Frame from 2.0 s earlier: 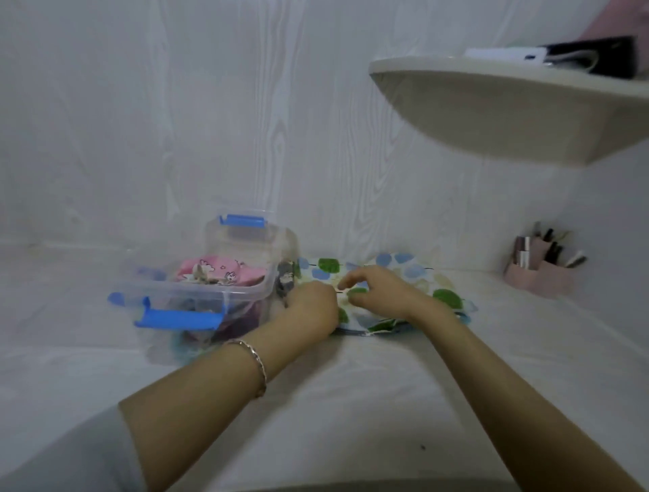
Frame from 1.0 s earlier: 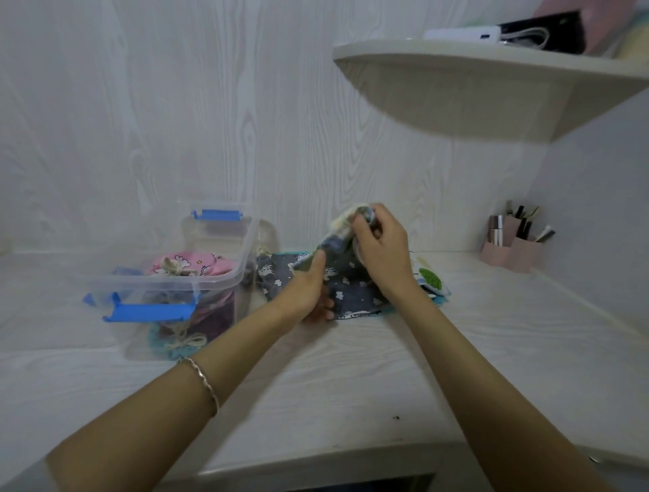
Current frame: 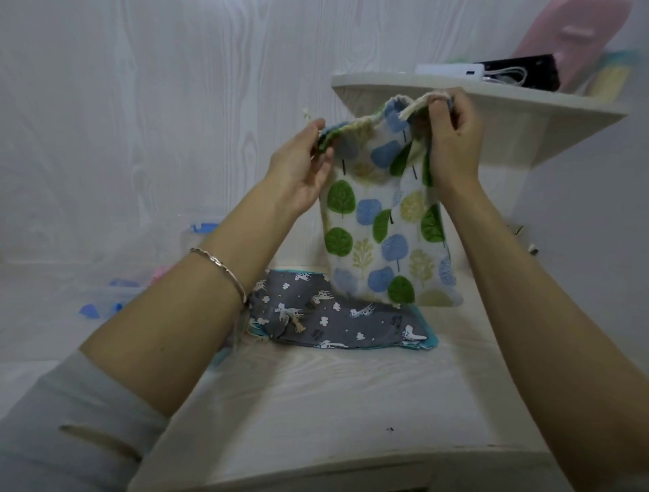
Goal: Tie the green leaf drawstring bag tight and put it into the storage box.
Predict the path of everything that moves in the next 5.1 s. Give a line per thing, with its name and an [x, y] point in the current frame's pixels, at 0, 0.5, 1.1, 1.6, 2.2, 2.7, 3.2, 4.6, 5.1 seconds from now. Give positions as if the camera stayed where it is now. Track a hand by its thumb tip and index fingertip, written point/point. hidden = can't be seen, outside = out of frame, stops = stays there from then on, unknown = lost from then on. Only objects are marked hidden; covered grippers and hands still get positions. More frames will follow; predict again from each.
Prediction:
green leaf drawstring bag: [385, 211] [341, 281] [324, 327] [322, 328] [321, 329] [321, 337] [321, 338] [322, 329] [321, 337]
left hand: [324, 128]/[331, 128] [259, 187]/[272, 177] [191, 179]/[207, 171] [173, 187]/[188, 179] [320, 159]/[331, 167] [312, 177]/[318, 194] [308, 227]/[315, 240] [321, 206]/[327, 229] [298, 202]/[289, 218]
right hand: [433, 99]/[425, 112] [408, 208]/[392, 203] [413, 269]/[422, 278] [412, 258]/[418, 263] [350, 235]/[338, 235] [322, 207]/[303, 219] [351, 211]/[336, 218] [373, 202]/[347, 211] [349, 226]/[341, 244]

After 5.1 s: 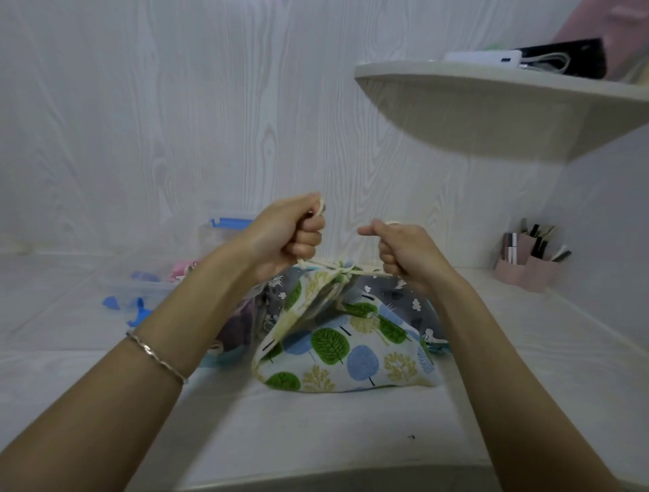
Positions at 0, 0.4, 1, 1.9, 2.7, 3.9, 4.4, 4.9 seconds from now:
left hand: [319, 198]/[310, 214] [340, 183]/[346, 200] [340, 267]/[335, 276] [369, 253]/[372, 248] [357, 246]/[352, 261] [349, 245]/[344, 253] [344, 248]/[342, 258] [345, 245]/[347, 257]
right hand: [371, 223]/[362, 242] [317, 270]/[313, 284] [342, 244]/[327, 254] [371, 235]/[356, 249] [365, 242]/[358, 231] [348, 253]/[344, 254] [345, 250]/[364, 243] [349, 255]/[359, 258]

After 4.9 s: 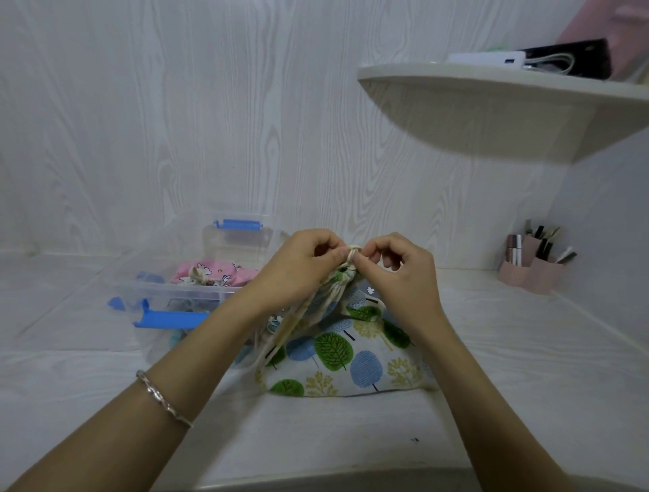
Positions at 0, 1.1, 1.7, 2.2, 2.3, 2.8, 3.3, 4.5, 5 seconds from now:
green leaf drawstring bag: [343, 341] [345, 336] [341, 350] [342, 350] [342, 350] [342, 348] [342, 344] [343, 340] [363, 305]
left hand: [348, 247]/[351, 259] [318, 229]/[313, 231] [334, 251]/[339, 248] [342, 263]/[339, 247] [346, 261]/[340, 246] [344, 262]/[344, 262] [339, 257]/[341, 271] [324, 248]/[330, 263] [330, 255]/[324, 309]
right hand: [352, 257]/[363, 260] [378, 249]/[395, 271] [334, 274]/[340, 284] [340, 274]/[344, 259] [343, 271]/[337, 258] [348, 271]/[341, 274] [346, 255]/[353, 257] [376, 275]/[364, 276] [357, 217]/[353, 225]

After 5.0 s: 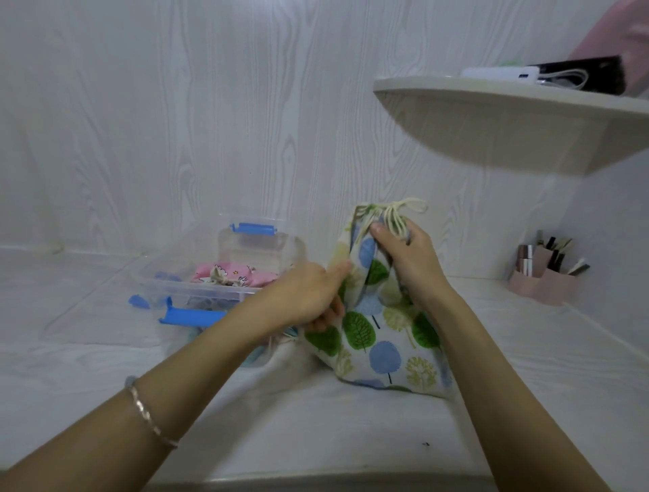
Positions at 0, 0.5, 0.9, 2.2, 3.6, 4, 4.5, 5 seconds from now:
green leaf drawstring bag: [377, 309] [327, 189] [191, 96] [231, 184] [223, 249] [224, 251] [246, 274] [232, 256]
left hand: [347, 259]/[339, 312] [352, 203]/[401, 252] [223, 123]/[277, 142] [214, 186]/[255, 204] [220, 295]/[217, 295] [219, 295]/[215, 296] unknown
right hand: [373, 224]/[369, 232] [357, 100]/[353, 102] [269, 60]/[263, 58] [263, 175]/[257, 176] [261, 249]/[264, 240] [262, 256]/[265, 248] [223, 273]/[219, 260] [230, 266]/[221, 247]

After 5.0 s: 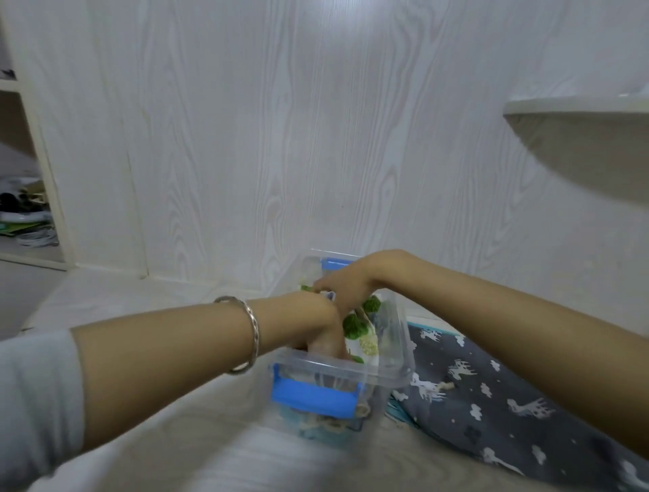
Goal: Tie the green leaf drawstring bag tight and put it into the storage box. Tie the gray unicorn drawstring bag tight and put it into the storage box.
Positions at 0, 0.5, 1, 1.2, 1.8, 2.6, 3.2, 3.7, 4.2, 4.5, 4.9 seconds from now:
green leaf drawstring bag: [350, 330] [448, 400] stops
gray unicorn drawstring bag: [497, 406] [497, 406] [497, 406] [503, 397] [519, 364] [546, 344] [490, 413] [490, 467] outside stops
right hand: [325, 322]/[309, 293] [452, 243]/[431, 246] [480, 418]/[465, 422] [459, 430]/[454, 431] [542, 330]/[520, 298] outside outside outside [491, 343]/[475, 349] [532, 302]/[520, 335] [545, 294]/[517, 325]

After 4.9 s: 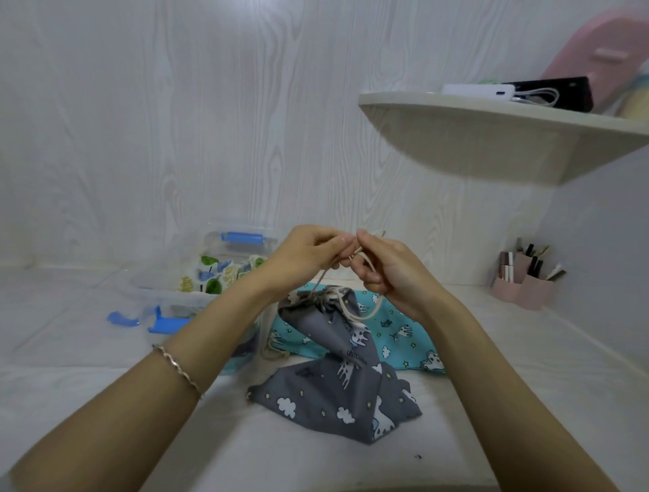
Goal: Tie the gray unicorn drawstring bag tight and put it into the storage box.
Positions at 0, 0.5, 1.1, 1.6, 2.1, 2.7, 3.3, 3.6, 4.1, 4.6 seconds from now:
gray unicorn drawstring bag: [340, 373] [339, 373] [341, 377] [342, 377] [348, 363] [345, 380] [346, 379] [345, 376] [346, 361] [343, 372]
left hand: [348, 237]/[356, 255] [326, 247]/[345, 255] [358, 257]/[344, 279] [355, 237]/[349, 272] [296, 208]/[300, 220] [356, 191]/[355, 214] [367, 248]/[375, 260] [348, 258]/[361, 235] [284, 222]/[300, 222] [373, 250]/[374, 264]
right hand: [357, 232]/[342, 255] [359, 216]/[336, 232] [364, 266]/[335, 263] [352, 244]/[340, 224] [434, 236]/[435, 254] [358, 285]/[335, 276] [368, 240]/[362, 268] [374, 232]/[353, 245] [389, 223]/[370, 243] [378, 218]/[364, 237]

